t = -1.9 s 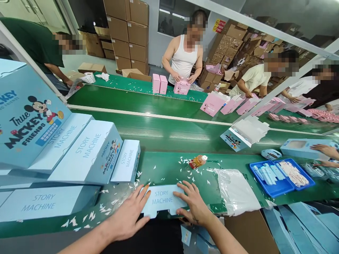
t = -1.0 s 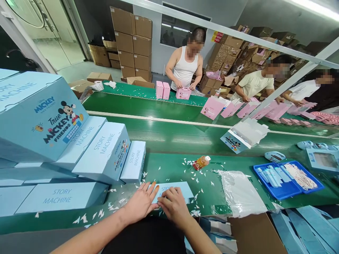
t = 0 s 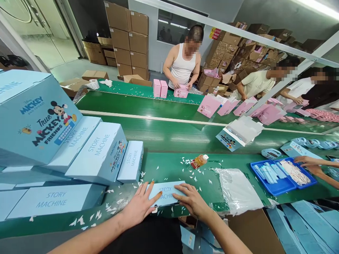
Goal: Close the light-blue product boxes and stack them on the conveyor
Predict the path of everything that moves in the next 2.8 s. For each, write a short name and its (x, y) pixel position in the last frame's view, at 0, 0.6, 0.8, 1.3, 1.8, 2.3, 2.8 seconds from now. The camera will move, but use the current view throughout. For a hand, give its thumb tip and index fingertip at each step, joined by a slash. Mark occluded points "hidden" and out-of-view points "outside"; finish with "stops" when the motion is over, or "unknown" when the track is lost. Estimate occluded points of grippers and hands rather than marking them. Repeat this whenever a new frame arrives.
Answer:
light-blue Story Machine box: (166, 193) (167, 195) (165, 196) (166, 195) (167, 180) stops
left hand: (154, 206)/(162, 192) (153, 209)/(163, 193) (152, 210)/(163, 194) (143, 207)/(163, 194) (153, 203)/(158, 185) (155, 202)/(166, 183) (156, 203)/(165, 183)
right hand: (181, 201)/(173, 194) (183, 205)/(173, 197) (183, 205)/(173, 196) (183, 210)/(173, 197) (181, 188)/(176, 190) (176, 180)/(172, 194) (173, 179)/(172, 193)

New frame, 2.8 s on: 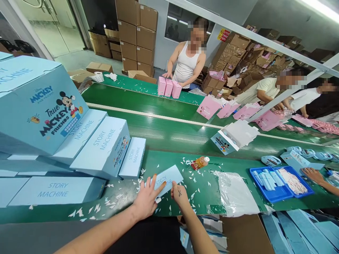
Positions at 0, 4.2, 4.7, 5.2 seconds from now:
light-blue Story Machine box: (168, 181) (130, 144) stops
light-blue Story Machine box: (227, 141) (174, 158) (168, 192) (168, 192)
left hand: (155, 201)/(166, 182) (151, 191)/(147, 172) (142, 206)/(143, 189) (151, 209)/(158, 205)
right hand: (173, 178)/(171, 192) (180, 171)/(172, 168) (205, 209)/(202, 195) (182, 212)/(179, 199)

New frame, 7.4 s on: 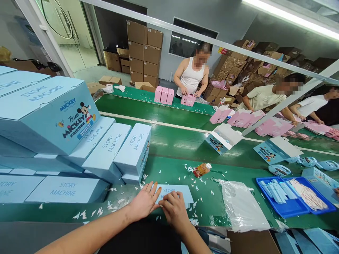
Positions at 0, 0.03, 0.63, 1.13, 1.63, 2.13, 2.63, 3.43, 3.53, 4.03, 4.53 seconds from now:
left hand: (158, 205)/(161, 189) (158, 205)/(161, 189) (158, 203)/(161, 188) (159, 204)/(162, 189) (158, 206)/(165, 192) (155, 206)/(165, 193) (149, 206)/(165, 194) (150, 205)/(164, 194) (151, 206)/(164, 193) (158, 206)/(164, 191) (156, 205)/(164, 191)
right hand: (160, 204)/(158, 204) (161, 204)/(159, 203) (159, 202)/(160, 203) (182, 173)/(178, 164) (184, 207)/(177, 197) (186, 206)/(177, 199) (186, 208)/(177, 200) (189, 209)/(178, 196) (188, 204)/(186, 190) (185, 197)/(179, 206) (181, 197)/(173, 205)

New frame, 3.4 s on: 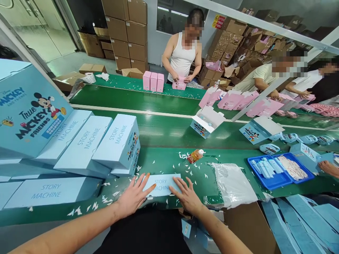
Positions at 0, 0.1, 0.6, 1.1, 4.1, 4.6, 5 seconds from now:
light-blue Story Machine box: (163, 186) (163, 182) (164, 182) (163, 182) (51, 118) stops
light-blue Story Machine box: (207, 123) (207, 123) (207, 123) (207, 123) (191, 113) (189, 113) (168, 131)
left hand: (143, 197)/(156, 185) (144, 197)/(156, 184) (151, 197)/(156, 182) (149, 196)/(157, 182) unknown
right hand: (182, 196)/(170, 185) (181, 191)/(178, 178) (177, 185)/(173, 193) (173, 186)/(166, 194) (190, 131)/(191, 125) (189, 124)/(188, 120) (181, 147)/(173, 144)

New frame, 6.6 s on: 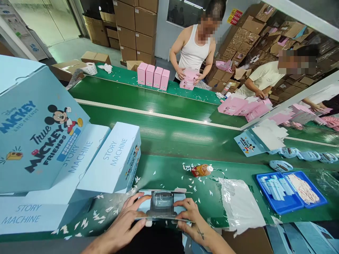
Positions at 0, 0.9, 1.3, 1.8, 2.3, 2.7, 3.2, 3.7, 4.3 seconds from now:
light-blue Story Machine box: (162, 205) (162, 212) (165, 209) (169, 209) (167, 211) (163, 209) (165, 209) (165, 208) (169, 194)
left hand: (145, 221)/(149, 222) (133, 221)/(151, 204) (150, 224)/(156, 202) (148, 217)/(156, 201) (146, 219)/(159, 206) (146, 219)/(158, 206) (141, 220)/(158, 207) (130, 217)/(159, 208) (157, 216)/(160, 196)
right hand: (178, 225)/(176, 225) (185, 224)/(180, 209) (182, 223)/(173, 216) (150, 220)/(149, 221) (178, 203)/(176, 184) (180, 221)/(172, 212) (183, 222)/(171, 213) (185, 226)/(169, 213) (180, 198)/(173, 207)

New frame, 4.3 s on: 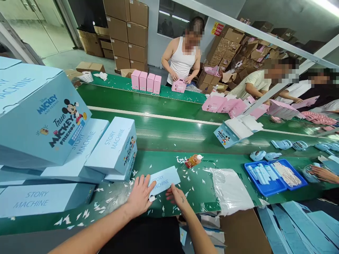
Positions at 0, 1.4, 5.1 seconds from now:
light-blue Story Machine box: (229, 133) (229, 133) (217, 124)
right hand: (173, 183)/(168, 192) (166, 180)/(170, 192) (216, 130)/(217, 127)

